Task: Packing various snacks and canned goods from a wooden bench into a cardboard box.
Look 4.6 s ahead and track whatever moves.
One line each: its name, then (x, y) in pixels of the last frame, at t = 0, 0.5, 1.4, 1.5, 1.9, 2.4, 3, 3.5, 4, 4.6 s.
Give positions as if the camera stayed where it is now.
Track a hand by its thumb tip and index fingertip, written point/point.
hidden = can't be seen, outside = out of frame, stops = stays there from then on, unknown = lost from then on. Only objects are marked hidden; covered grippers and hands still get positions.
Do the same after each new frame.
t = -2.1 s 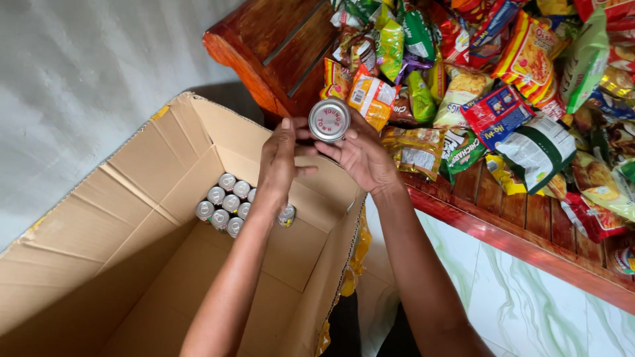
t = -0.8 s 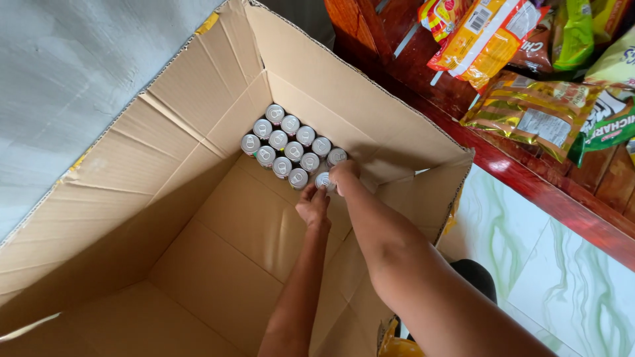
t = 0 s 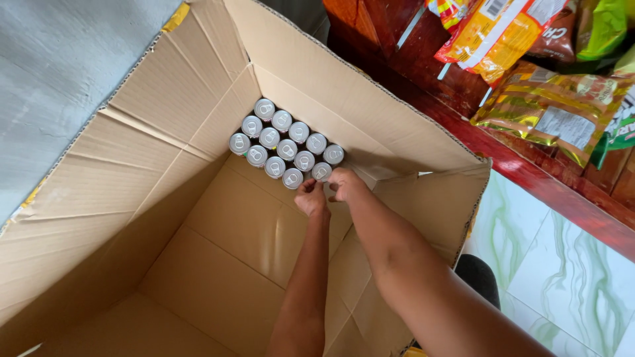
left hand: (319, 180)/(314, 179) (310, 141)/(306, 132) outside outside outside outside outside outside outside outside
right hand: (324, 176)/(324, 170) (314, 130)/(315, 132) outside outside outside outside outside outside outside outside

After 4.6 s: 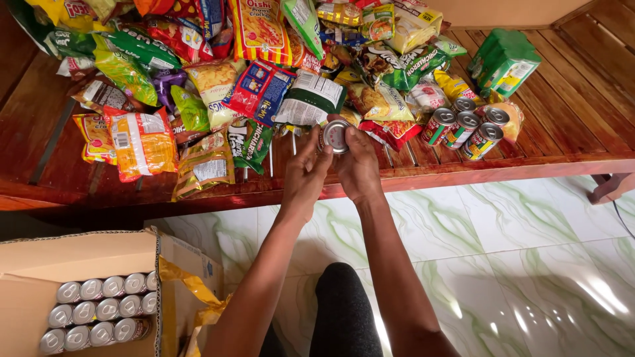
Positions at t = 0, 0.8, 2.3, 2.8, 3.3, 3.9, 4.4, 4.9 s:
small red-labelled sardine can: (337, 137) (309, 134) outside (119, 331) (152, 325) (148, 320) (137, 330) (137, 330)
left hand: (334, 153)/(321, 122) (306, 137)/(292, 112) outside (114, 335)/(113, 334) (150, 329)/(147, 330) (150, 324)/(146, 329) (82, 338)/(56, 352) (15, 180)/outside
right hand: (353, 127)/(335, 118) (321, 146)/(320, 102) (13, 305)/outside (138, 319)/(131, 312) (166, 311)/(168, 308) (165, 320)/(170, 313) (94, 312)/(103, 312) (16, 148)/(4, 120)

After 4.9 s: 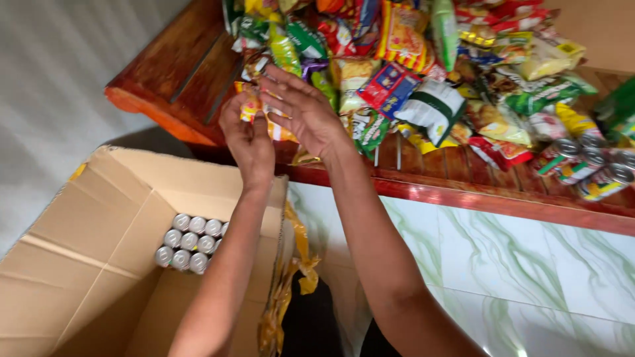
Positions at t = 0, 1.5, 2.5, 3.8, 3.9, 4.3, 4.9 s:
small red-labelled sardine can: (554, 157) (604, 145) (562, 141) (529, 159) (526, 155) (507, 153) (512, 146)
left hand: (256, 116)/(240, 96) (572, 163)/(585, 142) (525, 151)/(532, 129) (488, 176)/(496, 143) (485, 173)/(491, 139) (465, 169)/(476, 138) (486, 171)/(485, 137)
right hand: (277, 93)/(266, 75) (593, 168)/(600, 154) (547, 152)/(540, 144) (525, 163)/(515, 148) (520, 159)/(510, 143) (507, 151)/(490, 131) (482, 172)/(516, 128)

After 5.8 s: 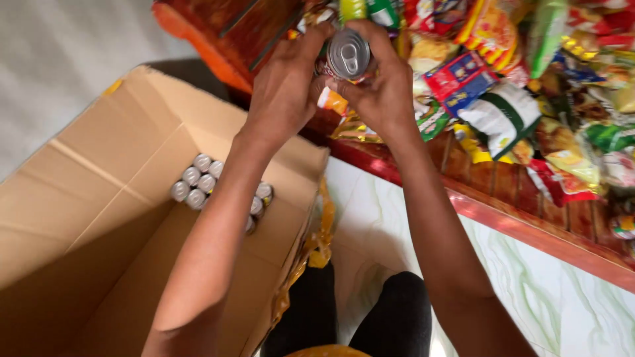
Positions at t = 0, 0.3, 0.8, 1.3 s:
small red-labelled sardine can: (344, 57) (213, 104) (200, 183) (225, 219)
left hand: (326, 84)/(331, 30) (210, 127)/(191, 89) (200, 197)/(182, 178) (221, 229)/(207, 213)
right hand: (329, 83)/(353, 25) (212, 124)/(207, 81) (197, 178)/(193, 170) (221, 212)/(220, 208)

